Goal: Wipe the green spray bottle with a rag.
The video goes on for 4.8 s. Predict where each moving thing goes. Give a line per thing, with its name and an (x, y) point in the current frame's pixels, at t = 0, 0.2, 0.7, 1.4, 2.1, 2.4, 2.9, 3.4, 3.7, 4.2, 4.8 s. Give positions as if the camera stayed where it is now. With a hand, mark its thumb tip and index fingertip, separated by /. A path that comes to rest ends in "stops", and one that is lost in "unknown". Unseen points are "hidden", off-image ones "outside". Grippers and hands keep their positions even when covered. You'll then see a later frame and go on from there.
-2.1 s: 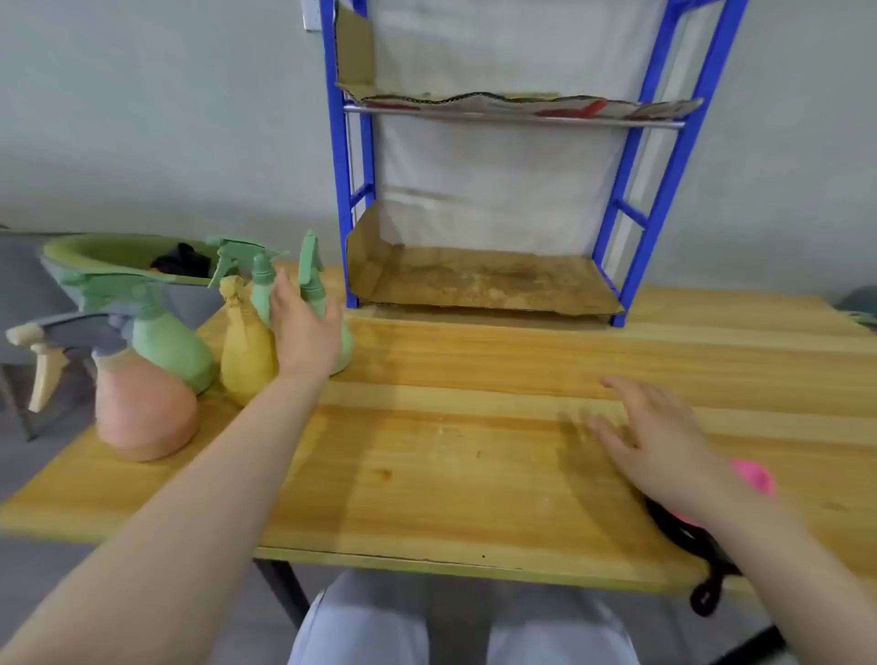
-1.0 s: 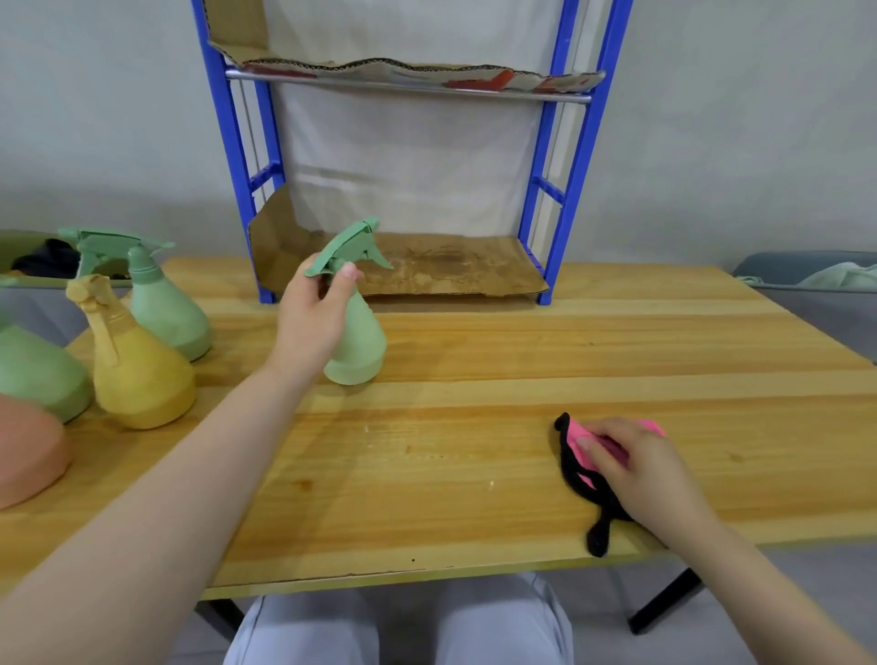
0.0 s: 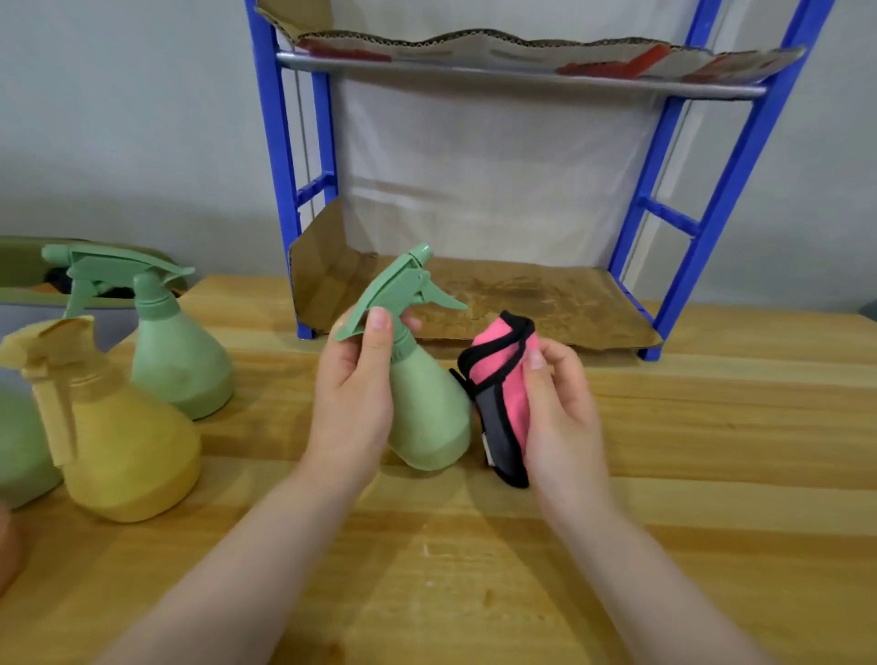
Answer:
green spray bottle: (419, 384) (421, 389) (440, 390) (391, 358) (432, 406) (402, 376) (443, 436) (435, 452) (488, 358) (433, 399) (424, 391)
pink and gray rag with black trim: (502, 395) (520, 390) (462, 397) (471, 425) (479, 459) (489, 449) (484, 471) (476, 472) (486, 450) (464, 441) (475, 455)
left hand: (378, 304)/(415, 299) (380, 305)/(413, 302) (432, 331)/(454, 313) (306, 281)/(351, 269) (403, 316)/(446, 314) (308, 286)/(359, 273) (443, 333)/(482, 357) (459, 341)/(481, 346) (494, 372)/(505, 345) (446, 350)/(449, 326) (425, 316)/(433, 299)
right hand: (529, 349)/(509, 350) (564, 345)/(552, 343) (468, 385)/(456, 343) (478, 380)/(460, 330) (470, 382)/(436, 367) (489, 361)/(440, 366) (470, 376)/(432, 370) (452, 392)/(448, 366) (480, 377)/(474, 366) (452, 395)/(462, 339) (457, 387)/(442, 343)

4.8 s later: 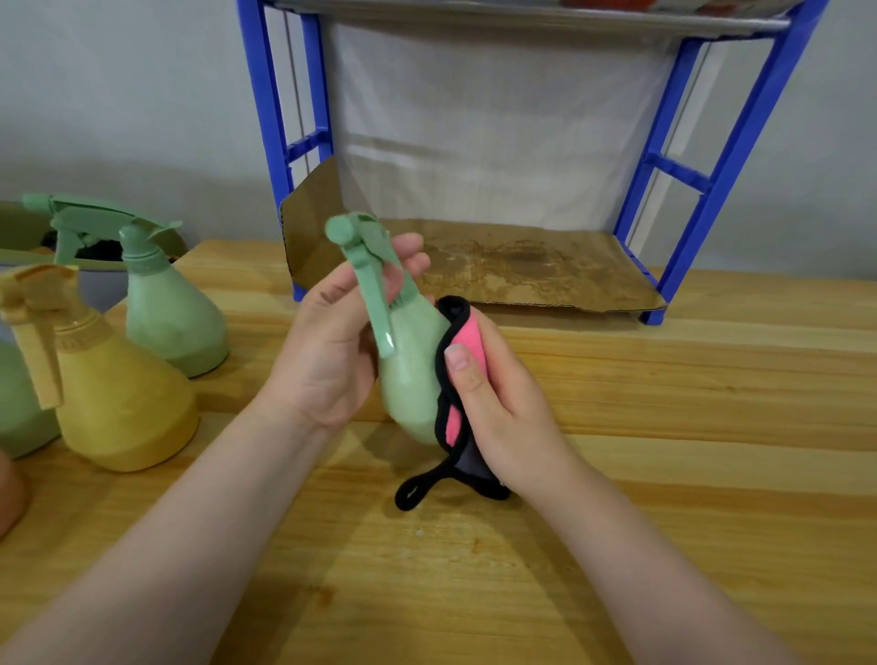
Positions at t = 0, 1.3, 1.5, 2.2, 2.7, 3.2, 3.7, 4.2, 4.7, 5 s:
green spray bottle: (411, 343) (401, 329) (370, 310) (424, 394) (466, 307) (422, 342) (400, 317) (428, 379) (476, 312) (431, 298)
pink and gray rag with black trim: (458, 400) (451, 397) (449, 402) (459, 419) (454, 407) (452, 400) (457, 411) (464, 422) (465, 410) (458, 388)
left hand: (410, 263)/(421, 248) (357, 250)/(378, 231) (295, 235)/(332, 227) (462, 302)/(485, 287) (452, 298)/(491, 305) (390, 268)/(441, 268) (325, 242)/(380, 229) (436, 283)/(486, 299) (498, 339)/(505, 297) (454, 311)/(456, 282)
right hand: (445, 338)/(432, 296) (437, 360)/(441, 312) (444, 355)/(439, 309) (448, 343)/(440, 328) (460, 333)/(463, 312) (440, 347)/(438, 318) (451, 340)/(434, 323) (445, 344)/(435, 318) (461, 333)/(470, 317) (437, 358)/(448, 309)

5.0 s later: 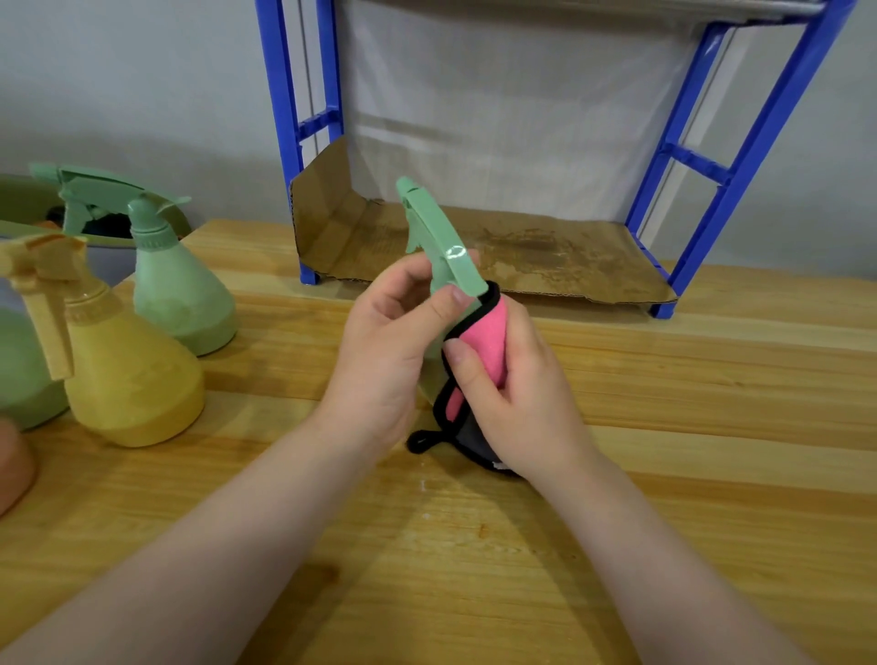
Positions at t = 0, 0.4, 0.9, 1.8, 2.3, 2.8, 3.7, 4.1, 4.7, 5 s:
green spray bottle: (445, 281) (409, 284) (442, 322) (441, 346) (389, 289) (447, 361) (430, 314) (383, 284) (436, 380) (458, 370)
pink and gray rag with black trim: (469, 373) (465, 391) (475, 396) (477, 376) (466, 386) (487, 405) (465, 395) (454, 413) (477, 420) (475, 413)
left hand: (469, 295)/(471, 265) (351, 212)/(372, 201) (438, 265)/(441, 252) (466, 284)/(470, 266) (329, 221)/(354, 222) (465, 286)/(488, 270) (385, 241)/(424, 241) (299, 215)/(344, 203) (451, 272)/(488, 279) (497, 310)/(509, 285)
right hand: (449, 342)/(461, 294) (456, 333)/(461, 293) (456, 339)/(454, 318) (464, 324)/(468, 267) (466, 321)/(447, 278) (476, 319)/(446, 288) (458, 330)/(455, 288) (461, 345)/(436, 309) (448, 333)/(454, 343) (475, 316)/(478, 301)

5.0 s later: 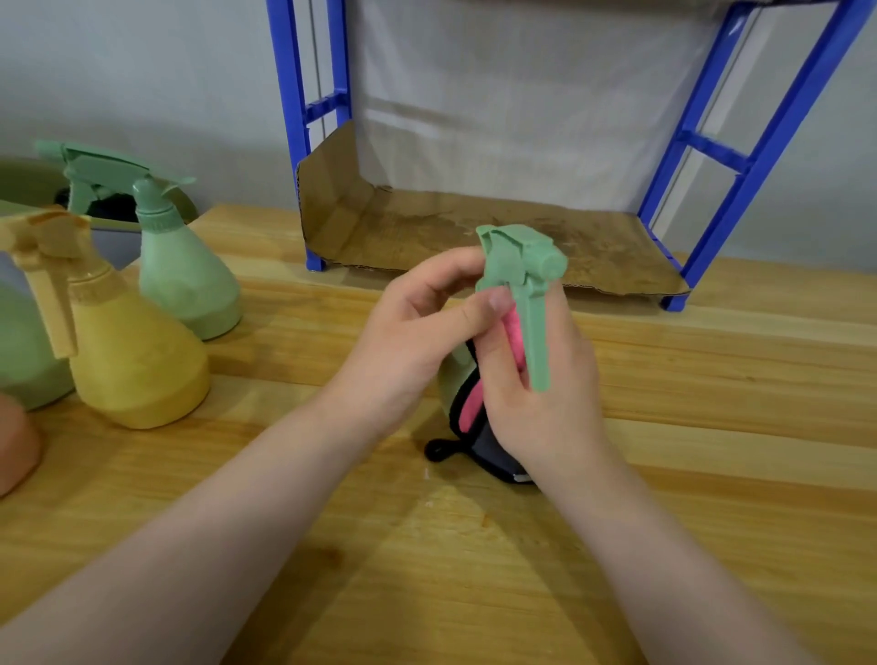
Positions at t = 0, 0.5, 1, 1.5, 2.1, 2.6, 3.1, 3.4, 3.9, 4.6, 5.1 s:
green spray bottle: (463, 357) (441, 345) (425, 293) (409, 281) (451, 314) (416, 290) (463, 316) (446, 308) (458, 331) (459, 340) (466, 350)
pink and gray rag with black trim: (480, 400) (472, 383) (491, 392) (544, 343) (528, 352) (493, 346) (507, 380) (496, 380) (536, 368) (523, 364) (535, 367)
left hand: (505, 296)/(517, 270) (472, 286)/(479, 263) (373, 220)/(391, 209) (436, 252)/(438, 212) (485, 310)/(471, 291) (446, 286)/(435, 272) (487, 316)/(478, 293) (461, 310)/(461, 291) (509, 322)/(493, 316) (498, 295)/(508, 277) (500, 293)/(495, 281)
right hand: (481, 301)/(485, 286) (457, 320)/(459, 302) (495, 301)/(465, 292) (612, 259)/(562, 229) (516, 275)/(561, 236) (483, 313)/(468, 257) (526, 273)/(542, 295) (467, 307)/(500, 287) (580, 255)/(578, 318) (553, 274)/(542, 275) (549, 258)/(533, 317)

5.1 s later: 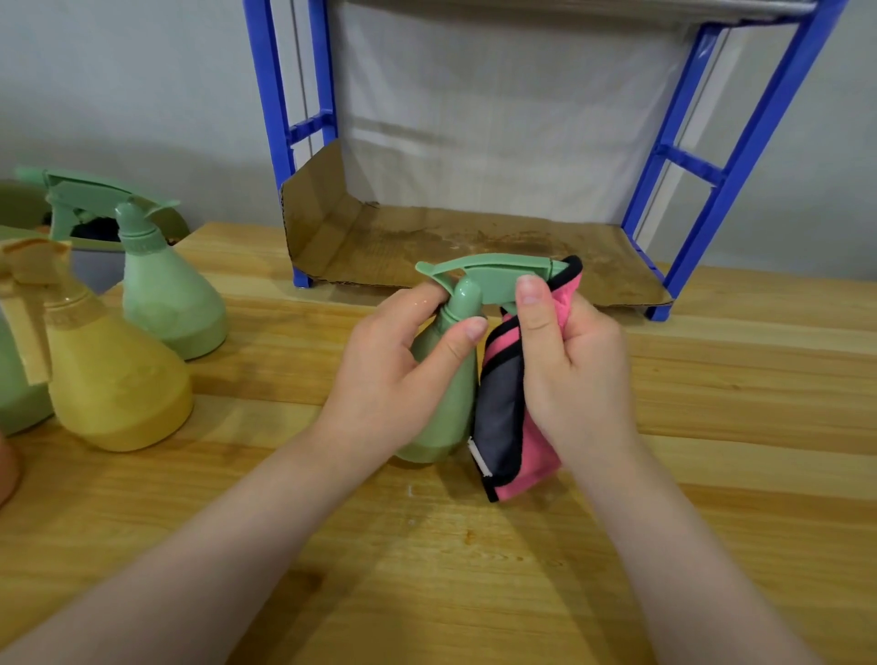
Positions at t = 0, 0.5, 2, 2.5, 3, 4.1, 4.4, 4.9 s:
green spray bottle: (445, 367) (440, 348) (418, 307) (442, 330) (451, 328) (415, 319) (407, 316) (360, 292)
pink and gray rag with black trim: (513, 384) (516, 418) (514, 360) (495, 362) (483, 386) (512, 404) (500, 400) (490, 359)
left hand: (477, 311)/(474, 298) (457, 290)/(469, 267) (463, 311)/(439, 277) (458, 321)/(449, 293) (454, 307)/(456, 299) (479, 320)/(448, 280) (472, 315)/(443, 277) (347, 221)/(360, 205)
right hand: (522, 276)/(510, 333) (523, 275)/(482, 299) (583, 271)/(526, 264) (489, 303)/(514, 233) (480, 299)/(498, 306) (493, 295)/(488, 269) (484, 295)/(465, 275) (505, 327)/(496, 284)

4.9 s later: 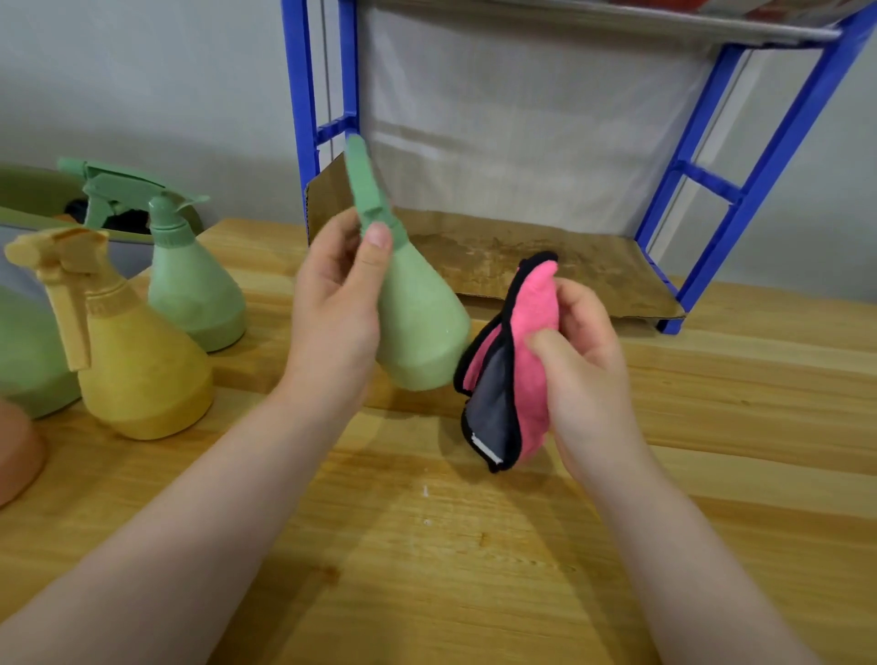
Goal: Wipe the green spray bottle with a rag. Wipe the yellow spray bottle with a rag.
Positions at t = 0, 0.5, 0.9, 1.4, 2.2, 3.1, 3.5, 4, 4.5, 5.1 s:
green spray bottle: (408, 295) (439, 296) (445, 299) (449, 307) (594, 341) (731, 367) (725, 357) stops
pink and gray rag with black trim: (511, 365) (464, 426) (501, 427) (476, 439) (718, 467) (875, 527) (696, 454) (346, 459) (344, 440) (460, 386)
yellow spray bottle: (133, 347) (133, 347) (133, 347) (133, 347) (133, 347) (133, 347) (133, 347) (133, 347) (143, 356) (286, 314)
left hand: (381, 224)/(394, 209) (388, 231)/(403, 214) (425, 245)/(429, 212) (406, 252)/(414, 232) (629, 281)/(616, 257) (770, 324)/(738, 295) (543, 333)/(558, 309) (81, 390)/(6, 360) (134, 306)/(96, 269) (270, 237)/(280, 216)
right hand: (526, 334)/(521, 291) (521, 304)/(453, 307) (487, 321)/(456, 362) (503, 310)/(449, 353) (718, 386)/(709, 380) (866, 437)/outside (678, 388)/(715, 355) (354, 372)/(338, 340) (385, 316)/(374, 324) (531, 279)/(503, 327)

